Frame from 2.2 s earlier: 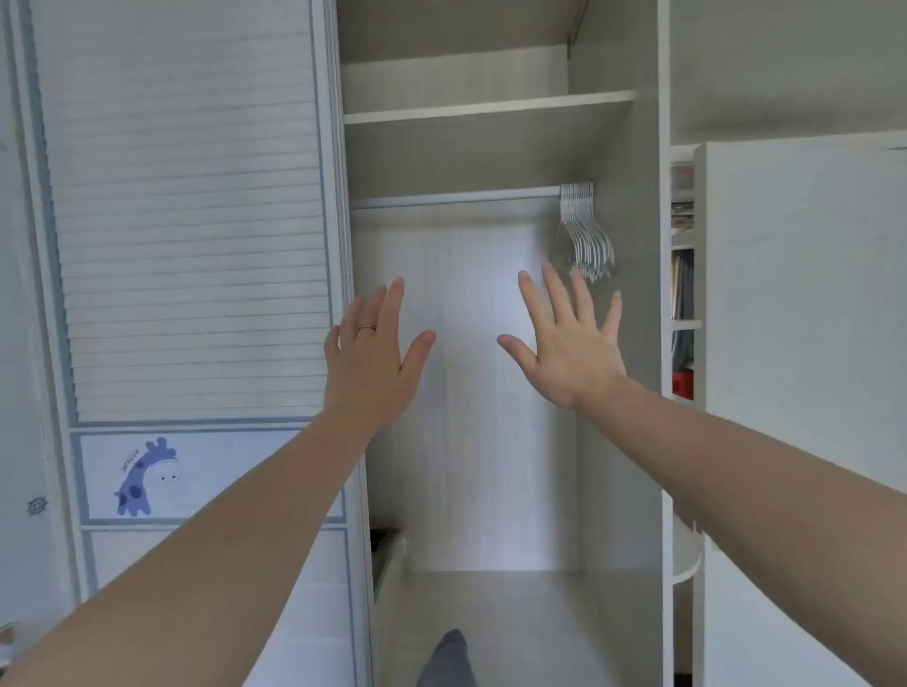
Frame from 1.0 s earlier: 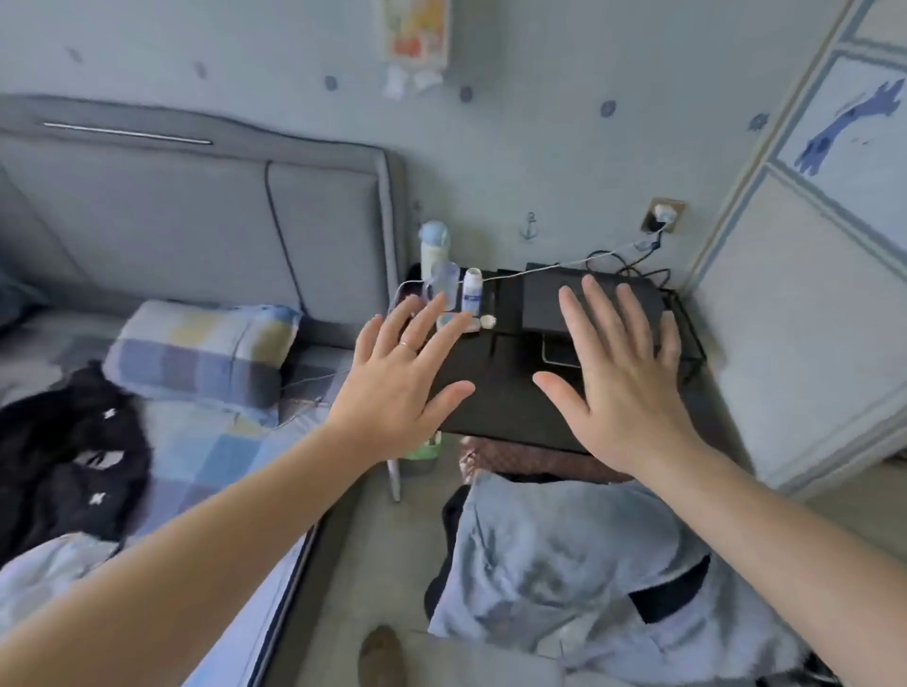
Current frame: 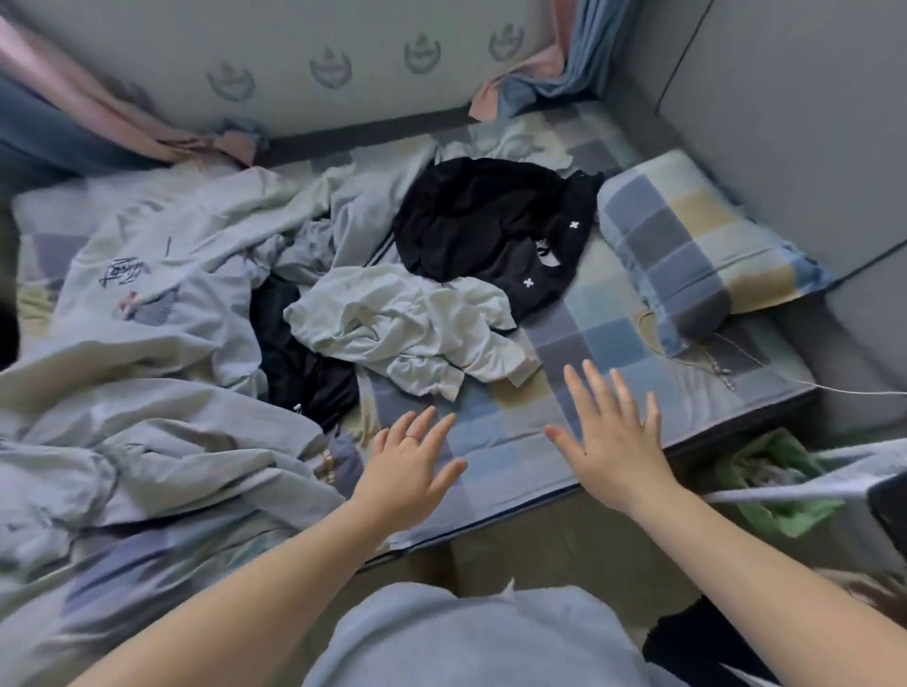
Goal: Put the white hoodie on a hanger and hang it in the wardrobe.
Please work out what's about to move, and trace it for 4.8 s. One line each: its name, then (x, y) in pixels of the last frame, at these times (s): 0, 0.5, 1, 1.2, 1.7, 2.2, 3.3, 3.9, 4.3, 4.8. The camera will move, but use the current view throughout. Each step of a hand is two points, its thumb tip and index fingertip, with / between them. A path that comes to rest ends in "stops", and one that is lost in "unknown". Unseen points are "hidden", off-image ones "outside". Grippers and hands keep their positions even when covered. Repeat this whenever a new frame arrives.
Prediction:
white hoodie with blue lettering: (408, 326) (408, 326) (408, 326) (408, 326) (411, 323) (452, 325) (550, 231) (562, 289) (597, 320) (581, 304)
left hand: (461, 456)/(451, 411) (455, 421)/(442, 399) (494, 352)/(490, 330) (492, 331)/(488, 308) (486, 332)/(484, 339) (494, 332)/(500, 341) outside (554, 152)/(549, 166) (692, 245)/(630, 205) (588, 208)/(595, 218)
right hand: (551, 421)/(573, 364) (521, 391)/(530, 362) (516, 351)/(520, 329) (504, 336)/(504, 307) (501, 327)/(506, 333) (542, 310)/(555, 321) (648, 148)/(661, 152) (670, 128)/(645, 121) (673, 99)/(657, 85) (682, 90)/(665, 70)

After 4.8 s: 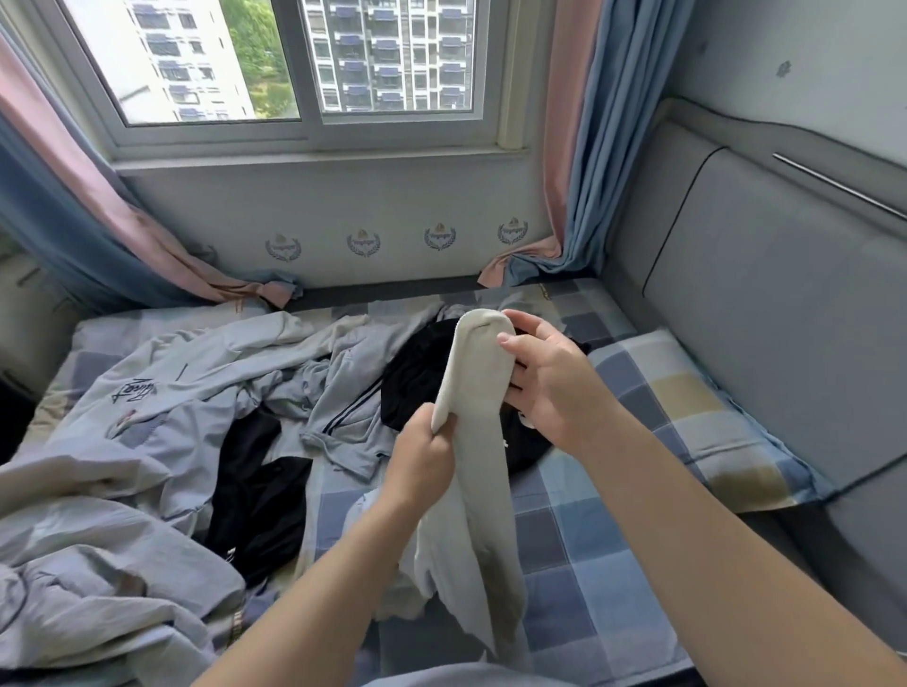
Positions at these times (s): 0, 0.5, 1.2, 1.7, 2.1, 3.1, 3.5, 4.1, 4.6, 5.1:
white hoodie with blue lettering: (465, 503) (446, 502) (480, 491) (454, 548) (442, 527) (510, 493) (465, 537) (453, 528) (467, 516) (452, 547)
left hand: (449, 416)/(459, 425) (405, 382)/(420, 389) (510, 502)/(500, 502) (436, 424)/(454, 436) (461, 390)/(473, 407) (486, 462)/(474, 475) (448, 413)/(456, 440) (431, 434)/(423, 462) (433, 475)/(443, 478) (428, 428)/(444, 432)
right hand: (499, 337)/(496, 317) (480, 508)/(488, 525) (512, 370)/(503, 370) (485, 465)/(482, 447) (453, 515)/(452, 501) (503, 325)/(485, 350) (459, 494)/(477, 458) (485, 428)/(479, 446) (507, 426)/(490, 431) (500, 513)/(498, 528)

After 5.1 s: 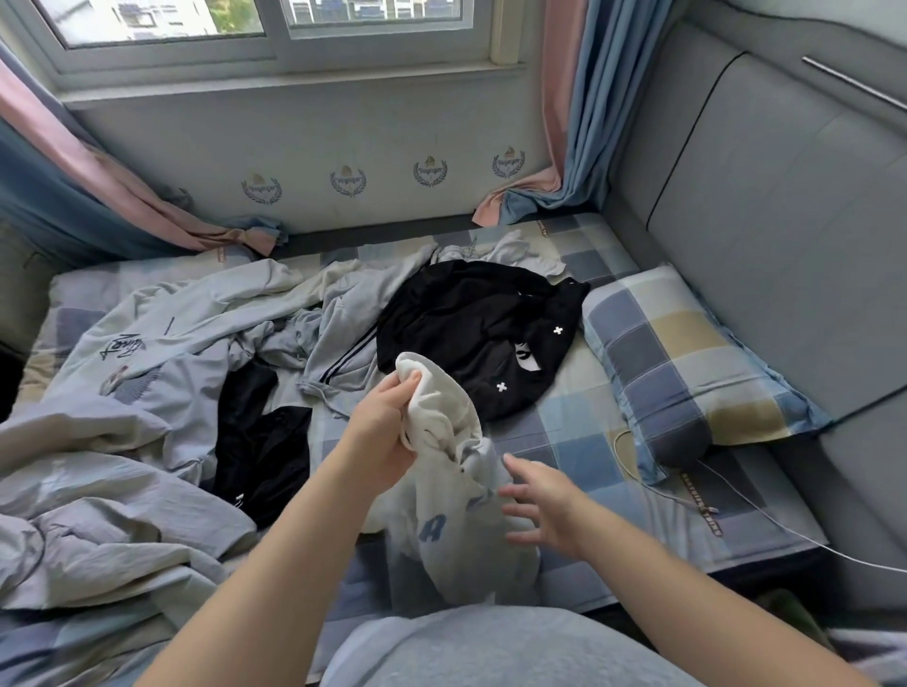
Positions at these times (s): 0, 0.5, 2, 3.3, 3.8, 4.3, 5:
white hoodie with blue lettering: (451, 496) (436, 486) (468, 536) outside hidden hidden hidden
left hand: (423, 376)/(439, 379) (409, 371)/(430, 377) (419, 524)/(415, 525) outside unknown
right hand: (500, 457)/(498, 471) (479, 495)/(475, 492) (536, 510)/(528, 511) outside unknown

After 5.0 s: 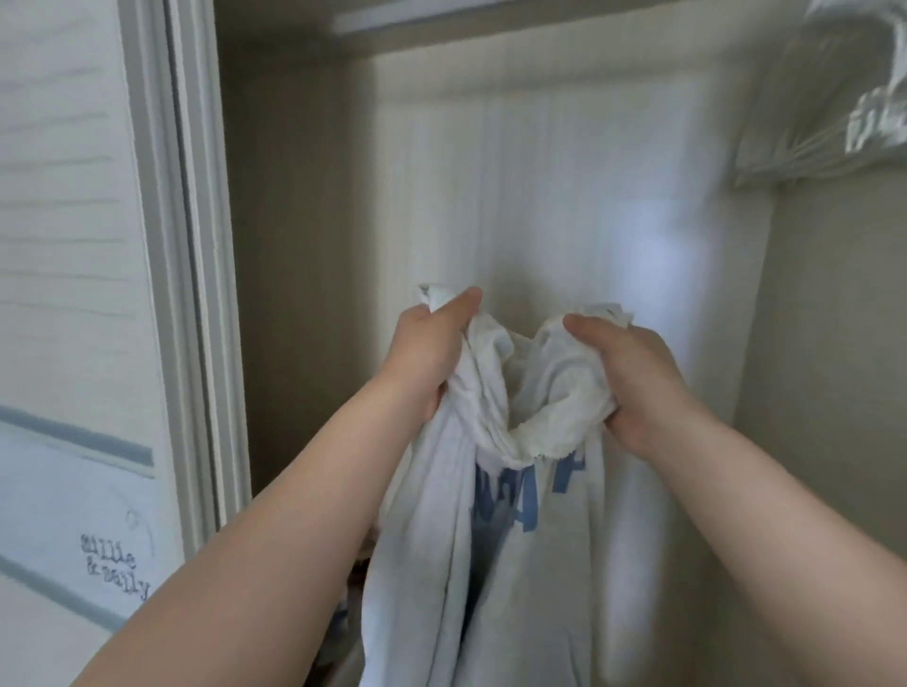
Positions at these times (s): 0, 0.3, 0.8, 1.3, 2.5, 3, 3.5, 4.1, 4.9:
white hoodie with blue lettering: (489, 496) (512, 326) (576, 264) (595, 260) (492, 349) (606, 551) hidden hidden hidden
white wire hanger: hidden hidden hidden (839, 72) (679, 297) (875, 361) hidden hidden hidden
left hand: (479, 296)/(479, 323) (494, 141)/(483, 163) (592, 62)/(589, 83) (601, 42)/(592, 63) (513, 130)/(501, 157) (649, 11)/(512, 84) unknown
right hand: (562, 319)/(567, 327) (584, 167)/(598, 177) (853, 23)/outside outside (675, 197)/(651, 214) (863, 162)/(854, 180) unknown

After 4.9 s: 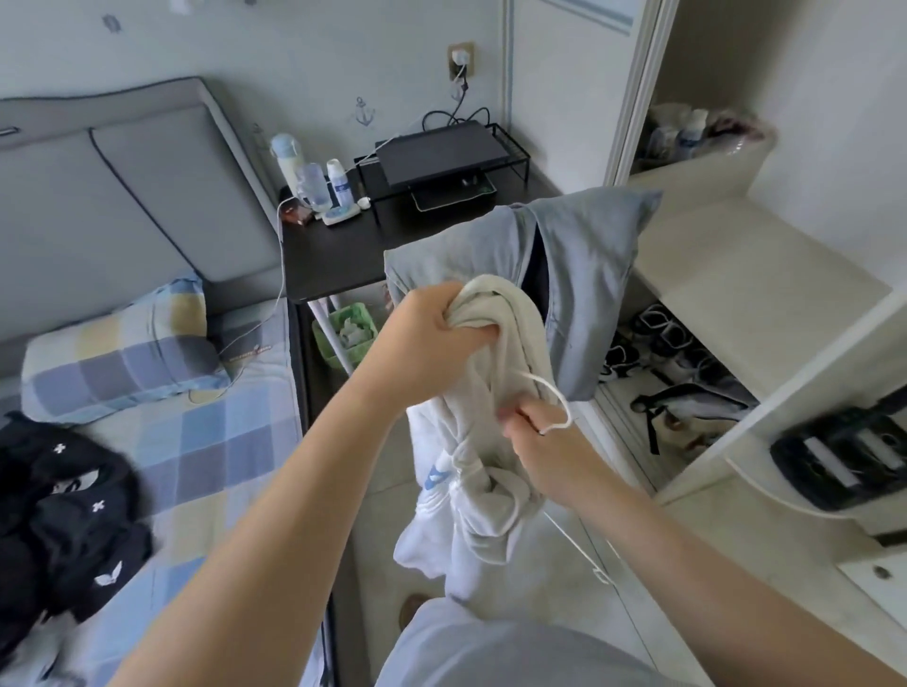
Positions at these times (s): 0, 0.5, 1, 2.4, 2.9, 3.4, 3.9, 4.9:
white hoodie with blue lettering: (468, 453) (549, 472) (529, 491) (523, 487) (539, 503) (571, 491) (567, 498) (539, 467)
white wire hanger: (527, 446) (594, 449) (615, 435) (522, 422) (570, 432) (599, 439) (591, 416) (558, 377)
left hand: (490, 328)/(490, 328) (567, 400)/(539, 387) (600, 437)/(538, 417) (507, 417)/(455, 454) (524, 399)/(495, 424) (501, 336)/(508, 344) (559, 341)/(563, 380) (509, 380)/(509, 401)
right hand: (505, 417)/(516, 438) (577, 395)/(585, 426) (616, 371)/(621, 415) (659, 440)/(638, 430) (597, 434)/(592, 444) (578, 433)/(547, 409) (570, 403)/(543, 386) (670, 385)/(660, 395)

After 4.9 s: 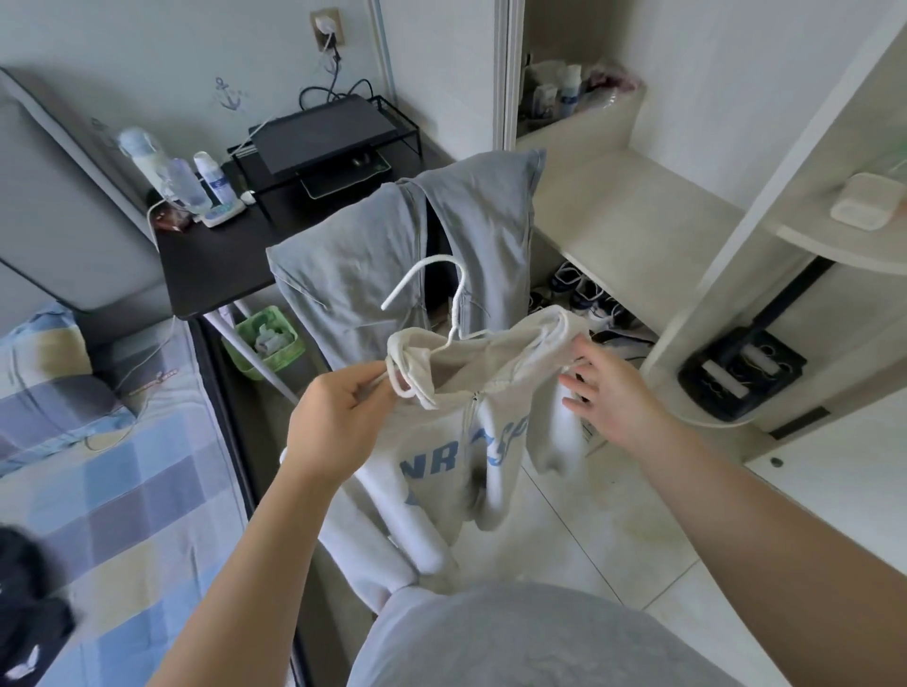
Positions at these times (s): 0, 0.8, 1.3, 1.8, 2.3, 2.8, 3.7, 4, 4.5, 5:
white hoodie with blue lettering: (453, 446) (445, 461) (443, 471) (468, 468) (470, 470) (478, 492) (485, 503) (483, 489) (490, 470) (508, 427)
white wire hanger: (451, 354) (446, 366) (470, 395) (495, 378) (553, 382) (545, 388) (541, 432) (538, 403) (493, 355) (533, 322)
left hand: (400, 368)/(406, 388) (390, 381)/(374, 421) (340, 328)/(359, 342) (376, 404)/(347, 343) (320, 383)/(317, 391) (372, 378)/(393, 403) (421, 398)/(404, 411) (421, 396)/(413, 385) (393, 374)/(400, 369) (444, 329)/(450, 332)
right hand: (568, 340)/(563, 351) (461, 387)/(469, 324) (463, 390)/(491, 422) (496, 360)/(518, 394) (554, 364)/(579, 400) (544, 375)/(572, 400) (531, 420)/(577, 451) (537, 396)/(555, 429) (552, 390)/(542, 353) (606, 365)/(632, 391)

